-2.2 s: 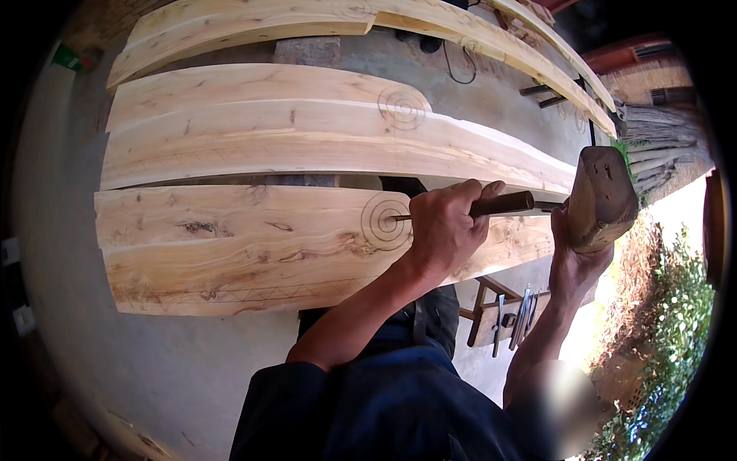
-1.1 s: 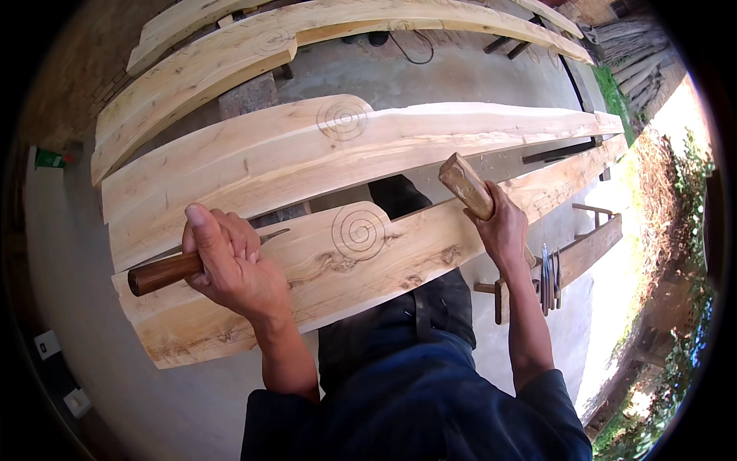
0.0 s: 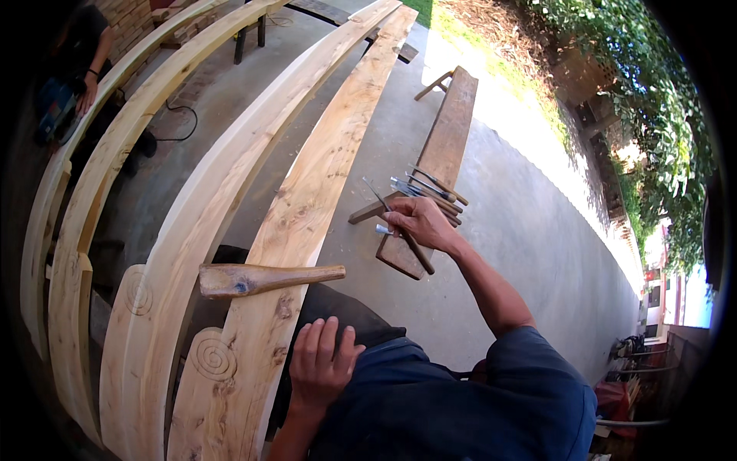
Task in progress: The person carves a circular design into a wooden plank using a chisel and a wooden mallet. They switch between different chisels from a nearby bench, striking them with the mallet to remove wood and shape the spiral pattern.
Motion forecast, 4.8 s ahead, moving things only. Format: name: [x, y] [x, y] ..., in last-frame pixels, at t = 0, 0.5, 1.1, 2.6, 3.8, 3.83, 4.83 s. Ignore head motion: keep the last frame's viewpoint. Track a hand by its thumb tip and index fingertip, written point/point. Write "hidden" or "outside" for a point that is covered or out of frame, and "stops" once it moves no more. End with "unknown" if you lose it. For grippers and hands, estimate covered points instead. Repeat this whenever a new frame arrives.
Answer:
wooden mallet: [265, 279] [265, 279] [265, 279] [265, 279] [265, 279] [265, 279] [225, 298]
narrow chisel with dark brown handle: [401, 228] [420, 211] stops
narrow chisel with light brown handle: hidden hidden [437, 199] [454, 205] [153, 386] [152, 386] [150, 352]
left hand: [357, 343]/[353, 331] [318, 348]/[313, 344] [318, 346]/[315, 342] [318, 346]/[315, 343] [194, 375]/[193, 371] [190, 372]/[188, 367] [190, 348]/[194, 347]
right hand: [387, 216]/[389, 224] [412, 208]/[413, 205] [430, 191]/[429, 194] [460, 216]/[460, 219] [234, 290]/[205, 268] [241, 284]/[214, 257] [229, 310]/[217, 282]

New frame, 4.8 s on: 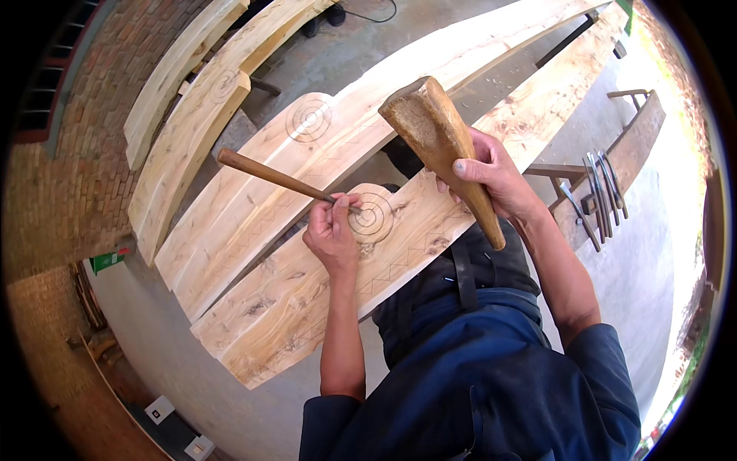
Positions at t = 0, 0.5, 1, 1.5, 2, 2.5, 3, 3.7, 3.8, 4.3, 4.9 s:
wooden mallet: [447, 156] [437, 153] [419, 149] [396, 142] [346, 114] [365, 130] [361, 113] [362, 123] [357, 127] [369, 114] [359, 144]
narrow chisel with light brown handle: [288, 182] [292, 179] [297, 175] [293, 180] [307, 185] [325, 194] [329, 181] [320, 190] [328, 191] [321, 194] [304, 210]
left hand: [341, 196]/[344, 197] [345, 196]/[347, 198] [350, 196]/[349, 200] [348, 197]/[348, 206] [355, 199]/[350, 202] [350, 188]/[338, 173] [334, 120]/[327, 174] [336, 151]/[329, 199] [324, 137]/[325, 179] [341, 156]/[346, 171] [317, 174]/[323, 201]
right hand: [450, 167]/[431, 139] [422, 184]/[424, 162] [404, 188]/[402, 150] [387, 191]/[380, 131] [356, 142]/[332, 77] [344, 131]/[322, 104] [372, 100]/[316, 55] [352, 109]/[331, 81] [350, 111]/[324, 81] [339, 125]/[325, 102] [326, 145]/[318, 125]

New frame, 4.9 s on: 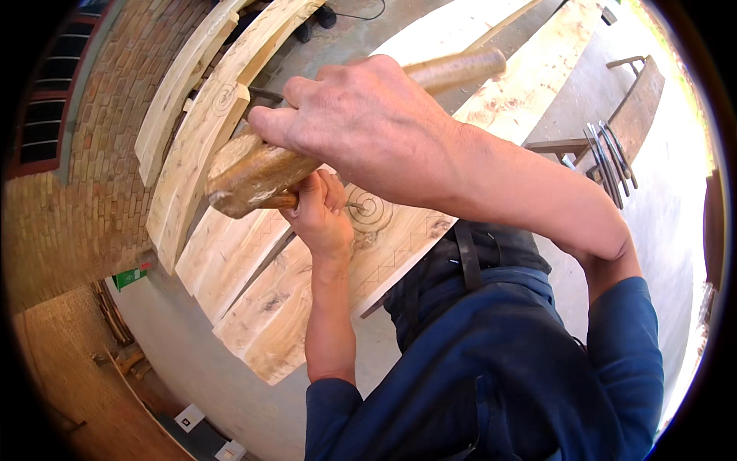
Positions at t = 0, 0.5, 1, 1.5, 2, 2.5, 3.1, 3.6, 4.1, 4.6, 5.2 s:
wooden mallet: [328, 133] [223, 109] [307, 143] [336, 127] [291, 180] [230, 149] [332, 145] [294, 112] [268, 139] [351, 149] [335, 132]
narrow chisel with light brown handle: [302, 202] [285, 199] [309, 197] [319, 198] [307, 211] [309, 210] [318, 205] [308, 207] [296, 222] [304, 241] [300, 232]
left hand: [310, 167]/[319, 192] [314, 172]/[317, 173] [312, 157]/[317, 164] [334, 168]/[332, 192] [327, 171]/[318, 174] [336, 180]/[323, 167] [336, 180]/[341, 175] [311, 172]/[334, 199] [319, 205]/[318, 169] [318, 191]/[307, 184] [311, 190]/[318, 193]
right hand: [306, 139]/[294, 122] [270, 137]/[242, 108] [303, 135]/[286, 109] [323, 132]/[312, 109] [297, 150]/[283, 136] [314, 145]/[296, 126] [341, 136]/[332, 115] [338, 127]/[302, 65] [309, 151]/[293, 98] [315, 169]/[279, 149] [302, 159]/[296, 143]

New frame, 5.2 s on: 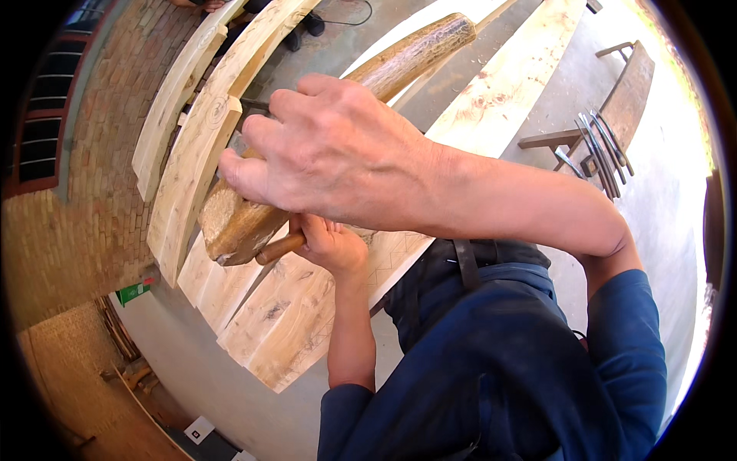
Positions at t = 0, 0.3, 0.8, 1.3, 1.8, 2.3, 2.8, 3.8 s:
wooden mallet: [317, 144] [268, 186] [278, 160] [311, 144] [456, 128] [447, 143] stops
narrow chisel with light brown handle: [294, 242] [288, 230] [295, 221] [304, 210] [238, 226] [434, 256] [477, 209] [601, 160]
left hand: [301, 200]/[308, 204] [301, 185]/[305, 195] [304, 189]/[314, 220] [309, 177]/[321, 213] [250, 177]/[273, 218] [468, 237]/[461, 196] [479, 234]/[480, 209] [413, 226]/[410, 214]
right hand: [287, 172]/[280, 158] [271, 179]/[267, 158] [273, 151]/[259, 140] [295, 136]/[279, 126] [439, 145]/[428, 105] [478, 211]/[475, 207] [509, 228]/[505, 217] [604, 167]/[607, 169]

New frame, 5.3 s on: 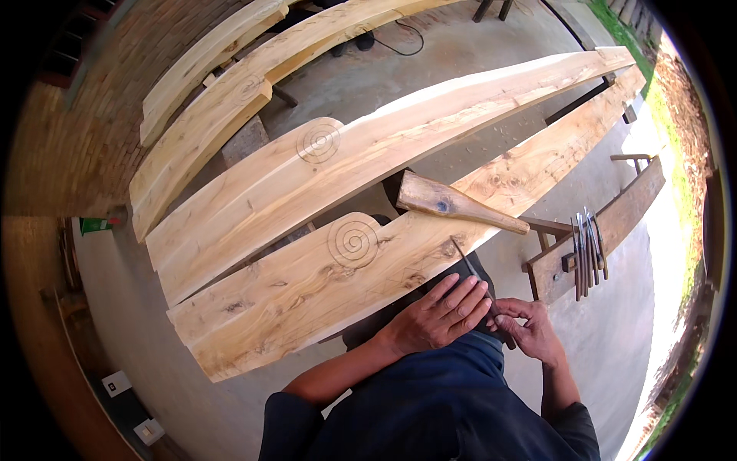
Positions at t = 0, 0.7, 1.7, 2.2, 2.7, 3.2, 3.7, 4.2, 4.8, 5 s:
wooden mallet: [456, 204] [455, 203] [549, 229] [540, 220] [535, 218] [543, 215] [542, 217] [537, 222] [533, 220] [525, 208]
wide chisel with reddish-brown handle: [484, 294] [459, 241] [453, 218] [452, 218] [449, 215] [447, 215] [446, 215] [451, 196] [462, 221] [459, 257]
left hand: [468, 312]/[480, 298] [464, 251]/[464, 223] [459, 227]/[456, 210] [460, 225]/[455, 213] [459, 224]/[453, 213] [459, 223]/[452, 215] [458, 223]/[453, 212] [462, 202]/[457, 186] [476, 229]/[473, 208] [470, 262]/[468, 241]
right hand: [501, 315]/[496, 307] [440, 214]/[451, 172] [543, 210]/[543, 210] [527, 220]/[538, 208] [526, 219]/[535, 205] [527, 218]/[534, 209] [523, 223]/[531, 210] [522, 226]/[530, 212] [516, 219]/[531, 204] [506, 203]/[529, 182]

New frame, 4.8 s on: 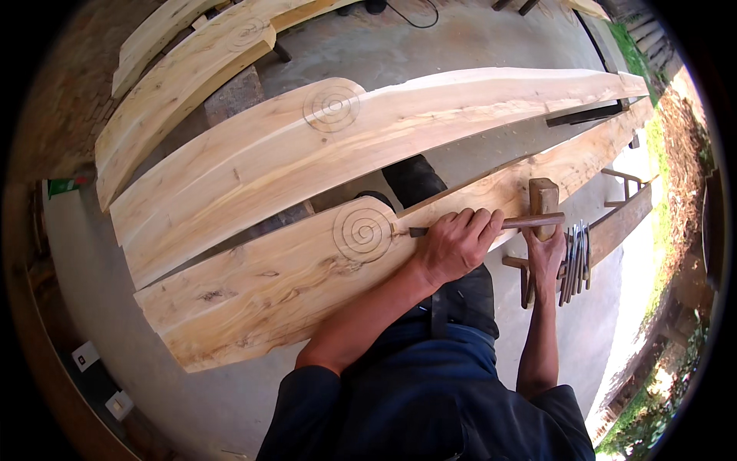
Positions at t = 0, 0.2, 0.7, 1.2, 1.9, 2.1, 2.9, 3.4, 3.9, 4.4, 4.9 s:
wooden mallet: [542, 228] [538, 216] [514, 201] [588, 276] [513, 200] [515, 200] [511, 200] stops
wide chisel with reddish-brown handle: [486, 225] [479, 262] [431, 291] [408, 283] [423, 288] [422, 288] [421, 286] [421, 286] [417, 286] [417, 282] [416, 279]
left hand: [495, 233]/[497, 213] [484, 267]/[488, 246] [428, 296]/[433, 281] [406, 289]/[408, 275] [421, 294]/[425, 276] [425, 294]/[427, 276] [420, 293]/[425, 274] [425, 292]/[425, 274] [419, 291]/[420, 275] [414, 288]/[417, 273] [412, 286]/[417, 272]
right hand: [524, 224]/[540, 211] [519, 207]/[544, 190] [506, 199]/[533, 168] outside [510, 219]/[533, 195] [511, 219]/[533, 197] [509, 219]/[532, 196] [510, 219]/[532, 197] [506, 222]/[531, 199] [501, 221]/[525, 199] [500, 219]/[525, 199]

